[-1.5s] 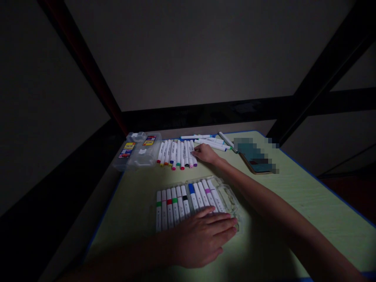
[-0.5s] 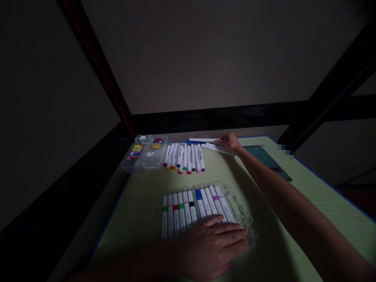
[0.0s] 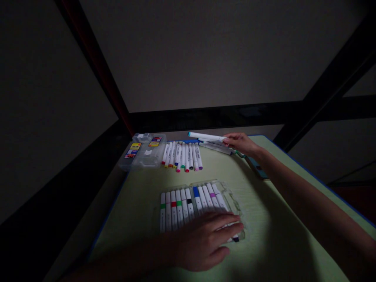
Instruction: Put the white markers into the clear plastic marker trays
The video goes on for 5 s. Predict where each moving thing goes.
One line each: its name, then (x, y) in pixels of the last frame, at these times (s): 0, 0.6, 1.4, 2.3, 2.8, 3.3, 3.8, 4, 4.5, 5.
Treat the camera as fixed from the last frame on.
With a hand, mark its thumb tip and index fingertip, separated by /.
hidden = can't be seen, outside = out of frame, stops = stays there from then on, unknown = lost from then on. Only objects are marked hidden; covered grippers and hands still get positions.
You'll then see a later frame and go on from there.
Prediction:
white marker with teal ends: (209, 138) (214, 176) (231, 187) (233, 188) (233, 188) (232, 189) (232, 188) (228, 186) (241, 198) (237, 204)
left hand: (232, 253)/(247, 231) (194, 189)/(190, 181) (215, 208)/(213, 209) (212, 208)/(212, 209) (212, 208)/(210, 208) (212, 207)/(211, 209) (211, 208)/(210, 208) (211, 207)/(210, 205) (218, 224)/(223, 222) (225, 249)/(241, 241)
right hand: (223, 141)/(220, 142) (235, 170)/(232, 169) (247, 162)/(250, 173) (262, 167)/(254, 173) (262, 167)/(252, 171) (261, 168)/(253, 170) (258, 166)/(250, 169) (249, 165)/(242, 165) (241, 167)/(241, 167) (233, 170)/(232, 171)

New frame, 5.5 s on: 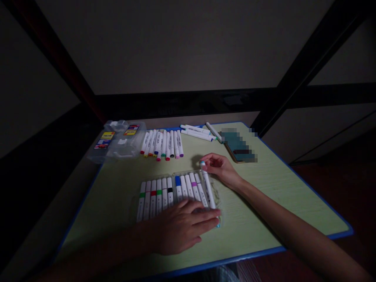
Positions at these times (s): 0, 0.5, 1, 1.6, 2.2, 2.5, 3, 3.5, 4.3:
left hand: (202, 242)/(220, 224) (201, 239)/(218, 222) (202, 239)/(218, 222) (202, 238)/(217, 220) (201, 236)/(216, 221) stops
right hand: (202, 168)/(202, 162) (198, 171)/(198, 166) (198, 171)/(197, 167) (197, 171)/(198, 167) (200, 167)/(201, 167) (202, 164)/(202, 164) (197, 168)/(197, 169) (197, 169)/(197, 170) (198, 165)/(198, 167)

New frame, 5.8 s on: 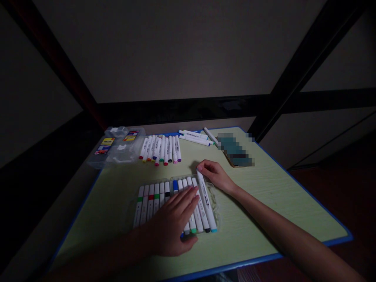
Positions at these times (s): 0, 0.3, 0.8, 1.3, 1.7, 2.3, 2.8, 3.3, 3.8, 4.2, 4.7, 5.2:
white marker with teal ends: (206, 200) (205, 196) (203, 195) (205, 191) (207, 179) (201, 178) (194, 176) (184, 169) (173, 147) stops
left hand: (190, 237)/(202, 198) (190, 236)/(199, 198) (192, 238)/(202, 202) (192, 238)/(203, 203) (192, 239)/(203, 203) (192, 238)/(208, 204) (193, 238)/(206, 201) (194, 240)/(207, 203) (195, 242)/(206, 206) stops
right hand: (197, 167)/(199, 172) (199, 167)/(196, 167) (200, 190)/(192, 165) (205, 188)/(195, 157) (207, 171)/(202, 153) (200, 169)/(207, 160) (194, 186)/(201, 172) (191, 175)/(195, 163) (176, 146)/(181, 145) (176, 148)/(180, 147) (189, 142)/(188, 143) (199, 142)/(199, 140)

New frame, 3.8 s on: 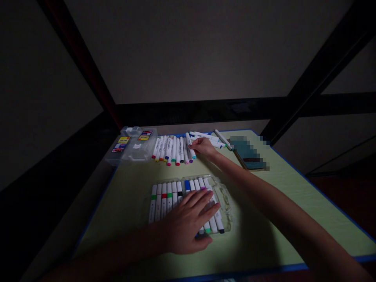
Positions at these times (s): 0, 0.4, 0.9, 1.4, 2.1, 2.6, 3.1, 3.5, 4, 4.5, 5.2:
white marker with dark blue ends: (210, 143) (210, 143) (210, 143) (205, 141) (206, 141) (206, 142) (209, 144) (215, 145) (221, 158) (220, 171) (217, 184)
left hand: (208, 243)/(220, 207) (208, 244)/(219, 208) (209, 244)/(219, 209) (208, 243)/(219, 209) (208, 243)/(220, 209) (208, 245)/(220, 209) (215, 256)/(219, 206) (199, 163)/(199, 149) (195, 142)/(195, 135) (203, 150)/(203, 148) (209, 162)/(202, 161)
right hand: (187, 147)/(193, 146) (187, 148)/(191, 148) (200, 143)/(199, 144) (209, 144)/(210, 141) (209, 145)/(211, 143) (209, 145)/(211, 146) (209, 146)/(214, 151) (215, 147)/(217, 155) (219, 163)/(216, 168) (220, 175)/(212, 177) (227, 227)/(227, 222)

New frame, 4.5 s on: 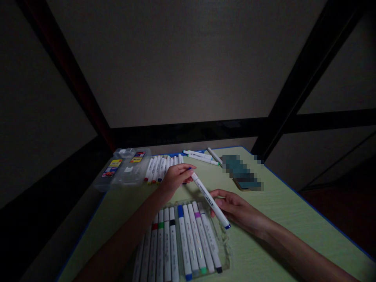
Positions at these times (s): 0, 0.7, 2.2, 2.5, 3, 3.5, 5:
white marker with dark blue ends: (210, 200) (208, 214) (211, 223) (212, 223) (211, 223) (212, 222) (209, 216)
left hand: (195, 172)/(196, 169) (203, 184)/(196, 183) (204, 196)/(202, 196) (205, 197)/(201, 196) (204, 197)/(200, 196) (204, 197)/(200, 195) (203, 188)/(198, 187)
right hand: (214, 200)/(207, 202) (225, 266)/(226, 258) (226, 278)/(234, 274) (225, 279)/(234, 275) (224, 275)/(236, 273) (225, 277)/(233, 271) (224, 268)/(222, 264)

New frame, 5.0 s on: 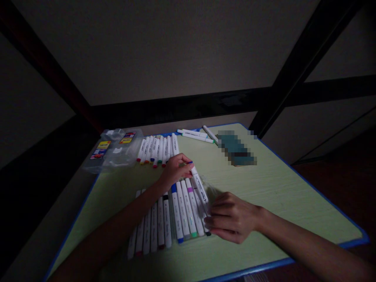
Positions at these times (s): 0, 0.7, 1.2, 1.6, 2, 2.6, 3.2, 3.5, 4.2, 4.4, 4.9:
white marker with dark blue ends: (200, 190) (196, 180) (197, 183) (198, 183) (201, 178) (206, 169) (201, 162) (178, 144) (167, 139) (167, 139) (168, 147)
left hand: (195, 166)/(190, 165) (187, 156)/(183, 157) (188, 156)/(184, 156) (190, 156)/(187, 156) (194, 158)/(191, 153) (213, 196)/(213, 195) (208, 185)/(209, 184) (188, 160)/(188, 161) (171, 154)/(168, 150) (169, 154)/(166, 153) (169, 157)/(165, 149)
right hand: (212, 232)/(211, 229) (210, 217)/(201, 208) (209, 219)/(200, 210) (208, 223)/(201, 214) (208, 216)/(202, 207) (211, 209)/(206, 201) (213, 199)/(202, 192) (214, 202)/(202, 198) (214, 205)/(203, 202) (214, 206)/(202, 202) (212, 207)/(202, 205)

